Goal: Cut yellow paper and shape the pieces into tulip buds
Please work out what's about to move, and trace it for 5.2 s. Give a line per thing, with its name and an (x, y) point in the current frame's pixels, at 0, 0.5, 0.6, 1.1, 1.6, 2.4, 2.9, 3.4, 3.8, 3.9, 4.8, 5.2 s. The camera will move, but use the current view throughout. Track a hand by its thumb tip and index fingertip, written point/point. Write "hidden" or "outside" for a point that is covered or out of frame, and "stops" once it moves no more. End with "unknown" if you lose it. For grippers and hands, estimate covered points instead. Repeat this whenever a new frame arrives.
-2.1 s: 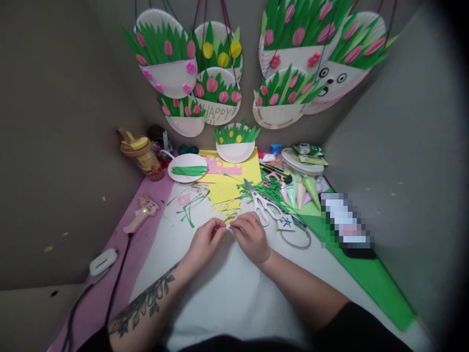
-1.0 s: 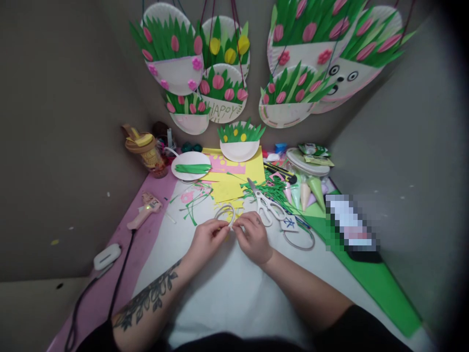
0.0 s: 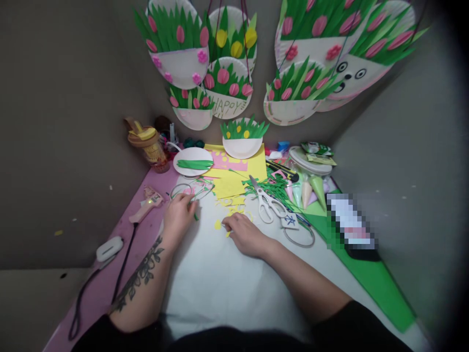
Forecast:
small yellow paper petal: (218, 225) (218, 227) (221, 226) (232, 223) (233, 223) (231, 222) (230, 223) (231, 229) (229, 220) stops
left hand: (195, 202)/(195, 196) (221, 214)/(221, 223) (230, 220)/(228, 234) (231, 227)/(230, 231) (230, 226)/(230, 228) (225, 226)/(229, 228) (228, 228)/(225, 232) (231, 235)/(226, 236) (224, 223)/(224, 225) (225, 226)/(226, 227) (225, 228)/(228, 231) (228, 228)/(229, 230)
right hand: (236, 232)/(223, 227) (236, 225)/(229, 220) (238, 224)/(231, 220) (235, 225)/(238, 216) (236, 222)/(242, 215) (234, 224)/(234, 227) (237, 225)/(237, 220) (234, 227)/(237, 223) (233, 226)/(235, 228) stops

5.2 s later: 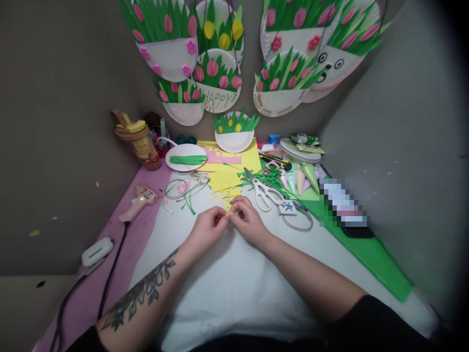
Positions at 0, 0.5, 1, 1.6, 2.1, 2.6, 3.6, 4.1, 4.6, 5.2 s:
small yellow paper petal: (228, 214) (228, 211) (228, 213) (228, 213) (229, 213) (229, 211) (232, 212) (215, 217) stops
left hand: (227, 217)/(227, 220) (225, 215)/(226, 218) (226, 215)/(227, 219) (225, 215)/(226, 218) (225, 216)/(229, 218) (230, 214)/(226, 218) (229, 216)/(229, 220) (209, 208)/(214, 209) (212, 216)/(217, 213) (210, 216)/(214, 218)
right hand: (231, 213)/(232, 215) (232, 211)/(230, 211) (232, 210)/(232, 216) (231, 214)/(229, 215) (234, 212)/(231, 215) (245, 206)/(242, 200) (233, 213)/(236, 215) (234, 207)/(235, 210) (222, 216)/(220, 219) (221, 215)/(222, 219)

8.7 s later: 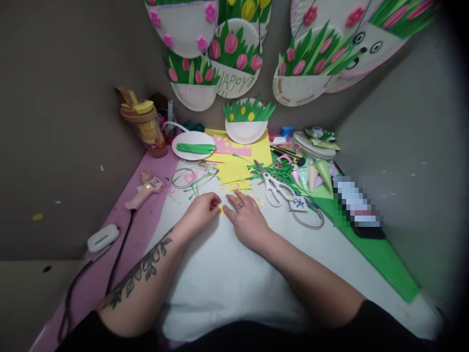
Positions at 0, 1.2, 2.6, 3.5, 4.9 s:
small yellow paper petal: (222, 209) (231, 205) (235, 203) (232, 208) (263, 152)
left hand: (216, 209)/(221, 204) (233, 207)/(229, 208) (226, 199)/(223, 203) (235, 210)/(230, 214) (266, 150)/(259, 160)
right hand: (233, 216)/(222, 209) (233, 208)/(234, 213) (241, 207)/(242, 211) (238, 209)/(237, 214) (271, 210)/(255, 203)

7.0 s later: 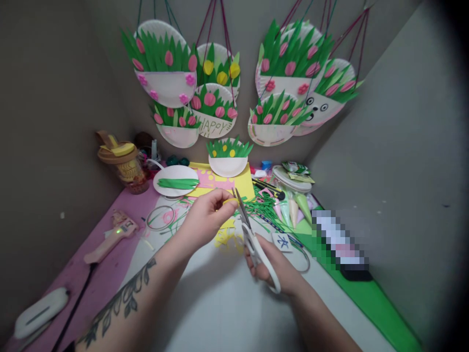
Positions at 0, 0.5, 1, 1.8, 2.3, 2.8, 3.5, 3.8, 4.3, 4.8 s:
white-handled scissors: (251, 237) (252, 236) (252, 235) (257, 225) (257, 224) (255, 228) hidden hidden hidden hidden
small yellow paper petal: (232, 201) (230, 200) (226, 199) (216, 187) (219, 193) (226, 202) (221, 202) (221, 202) (225, 204) (230, 205)
left hand: (238, 202)/(231, 211) (236, 202)/(231, 208) (235, 201)/(230, 206) (216, 190)/(220, 184) (218, 196)/(219, 192) (226, 205)/(226, 199) (216, 200)/(219, 197) (218, 201)/(220, 198) (219, 204)/(222, 200) (225, 205)/(228, 204)
right hand: (247, 269)/(248, 256) (248, 269)/(250, 255) (251, 270)/(258, 257) (260, 234)/(264, 231) (260, 233)/(266, 235) (256, 229)/(256, 231) (223, 203)/(223, 207) (223, 203)/(222, 207) (227, 207)/(223, 210) (232, 205)/(232, 210)

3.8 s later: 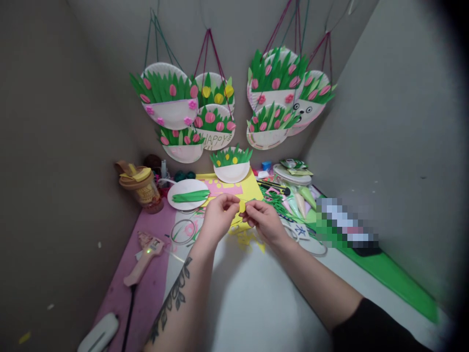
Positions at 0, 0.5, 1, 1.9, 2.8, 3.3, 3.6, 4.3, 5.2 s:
small yellow paper petal: (243, 206) (249, 208) (252, 207) (256, 209) stops
left hand: (239, 207)/(240, 203) (243, 208)/(245, 205) (249, 209)/(250, 207) (254, 211)/(252, 220) (252, 209)/(250, 218) (255, 206)/(253, 214) (256, 206)/(254, 214) (255, 208)/(250, 217) (253, 210)/(249, 219)
right hand: (246, 207)/(243, 211) (251, 210)/(247, 213) (254, 207)/(254, 212) (260, 202)/(261, 212) (256, 205)/(258, 211) (258, 204)/(261, 211) (258, 205)/(262, 212) (257, 208)/(259, 213) (259, 207)/(264, 213)

